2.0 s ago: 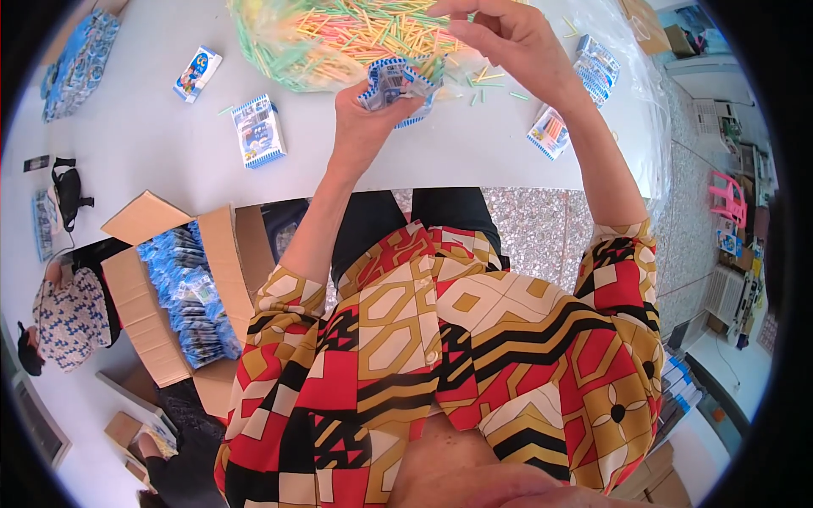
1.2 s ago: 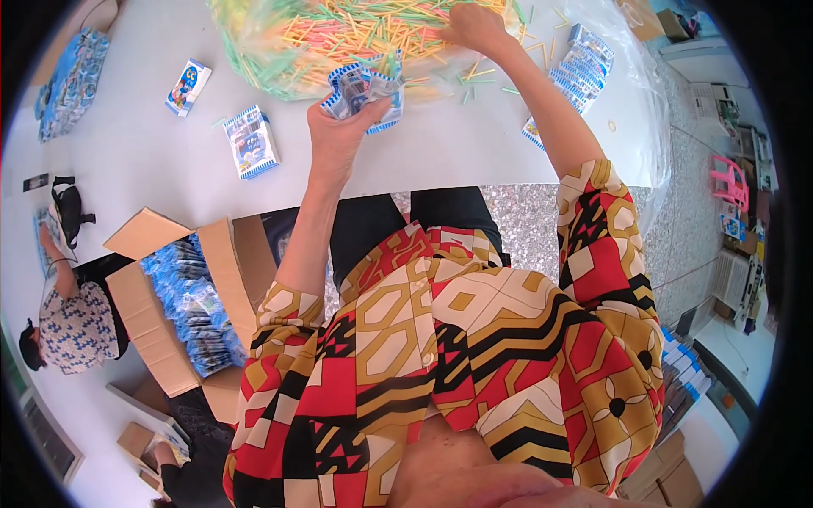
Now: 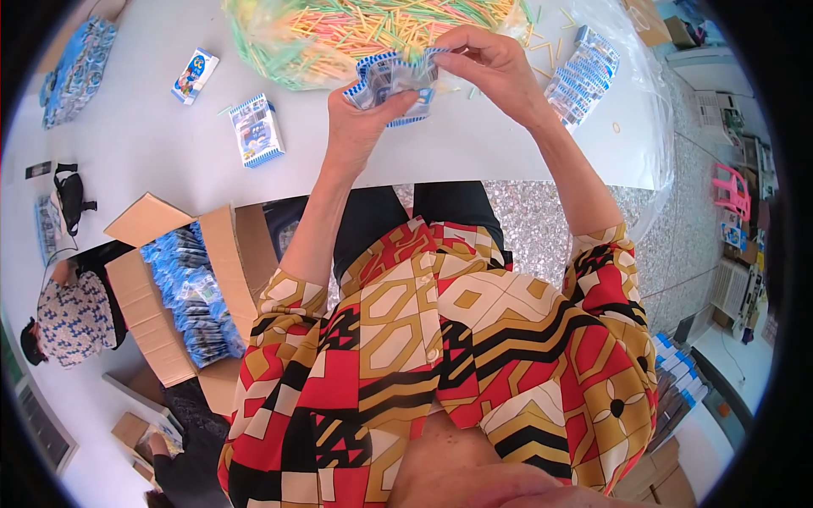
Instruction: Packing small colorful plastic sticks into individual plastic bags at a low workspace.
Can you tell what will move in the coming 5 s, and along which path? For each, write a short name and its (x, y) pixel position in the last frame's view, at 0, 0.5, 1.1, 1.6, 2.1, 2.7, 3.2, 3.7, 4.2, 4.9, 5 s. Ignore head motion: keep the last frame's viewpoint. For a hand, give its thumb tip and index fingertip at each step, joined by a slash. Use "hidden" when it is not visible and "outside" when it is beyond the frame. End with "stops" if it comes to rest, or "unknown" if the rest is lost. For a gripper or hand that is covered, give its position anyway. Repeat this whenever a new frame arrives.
stack of empty blue-and-white plastic bags: (376, 80) (368, 82) (389, 86) (400, 93) (386, 94) (382, 96) (374, 88) (378, 99) (369, 100) stops
blue-and-white plastic bag: (417, 84) (493, 94) (539, 118) (547, 121) stops
left hand: (412, 96)/(406, 78) (394, 84)/(384, 66) (413, 96)/(408, 79) (429, 107)/(425, 94) (419, 108)/(416, 87) (418, 111)/(412, 82) (411, 107)/(402, 83) (405, 118)/(403, 96) (410, 117)/(397, 85) stops
right hand: (442, 64)/(432, 55) (518, 95)/(513, 84) (566, 114)/(569, 104) (428, 94)/(431, 83) (427, 82)/(428, 74) (435, 78)/(424, 65) (445, 80)/(440, 54) (444, 120)/(426, 114) (475, 18)/(471, 15) (438, 26)/(454, 25) (443, 25)/(453, 25)

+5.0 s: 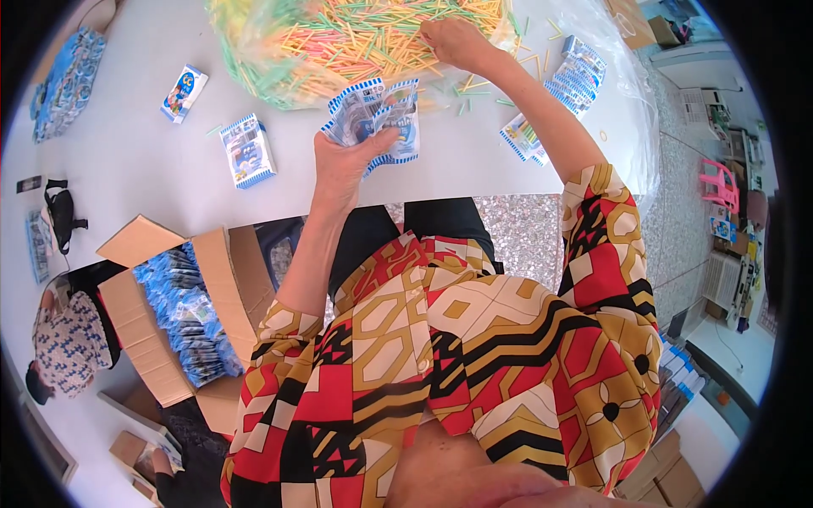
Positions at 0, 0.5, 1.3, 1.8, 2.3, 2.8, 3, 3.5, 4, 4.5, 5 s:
stack of empty blue-and-white plastic bags: (354, 114) (351, 112) (365, 103) (361, 102) (382, 105) (369, 105) (373, 105) (373, 112) (371, 108) (377, 109) (367, 107)
blue-and-white plastic bag: (398, 122) (395, 120) (402, 115) (396, 116) (415, 118) (409, 124) (416, 125) (410, 123) (415, 124) (445, 99) (511, 119)
bunch of pink and yellow sticks: hidden (458, 12) (462, 36) (448, 87) (445, 53) (447, 68) (452, 70) (414, 107) (414, 121) (440, 108) (501, 121)
left hand: (395, 131)/(382, 99) (396, 132)/(380, 98) (400, 123)/(393, 102) (396, 118)/(390, 102) (407, 126)/(399, 109) (406, 123)/(397, 100) (412, 124)/(404, 103) (415, 127)/(408, 108) (414, 132)/(405, 102) (408, 124)/(397, 98) (388, 115)/(378, 93)
right hand: (425, 40)/(435, 40) (449, 22)/(449, 20) (437, 41)/(439, 37) (431, 87)/(418, 76) (431, 77)/(439, 76) (431, 84)/(429, 81) (441, 87)/(433, 81) (431, 75)/(417, 72) (443, 58)/(420, 43) (481, 89)/(475, 77) (533, 119)/(530, 110)

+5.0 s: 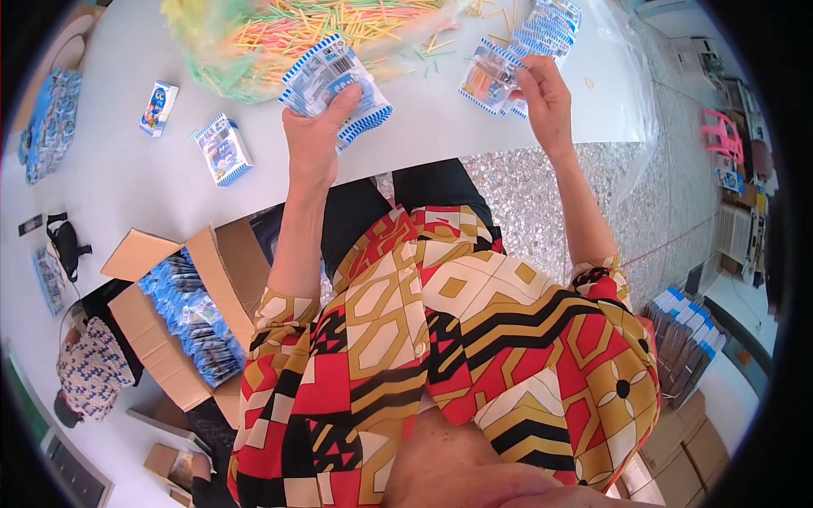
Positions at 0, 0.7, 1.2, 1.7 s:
stack of empty blue-and-white plastic bags: (332, 86) (363, 88) (336, 99) (331, 101)
blue-and-white plastic bag: (492, 77) (515, 81) stops
left hand: (355, 91)/(342, 71) (389, 99)/(381, 81) (371, 99)/(366, 75) (376, 105)/(367, 82)
right hand: (517, 75)/(513, 66) (421, 68)/(419, 54) (389, 74)/(387, 68) (386, 82)/(383, 79)

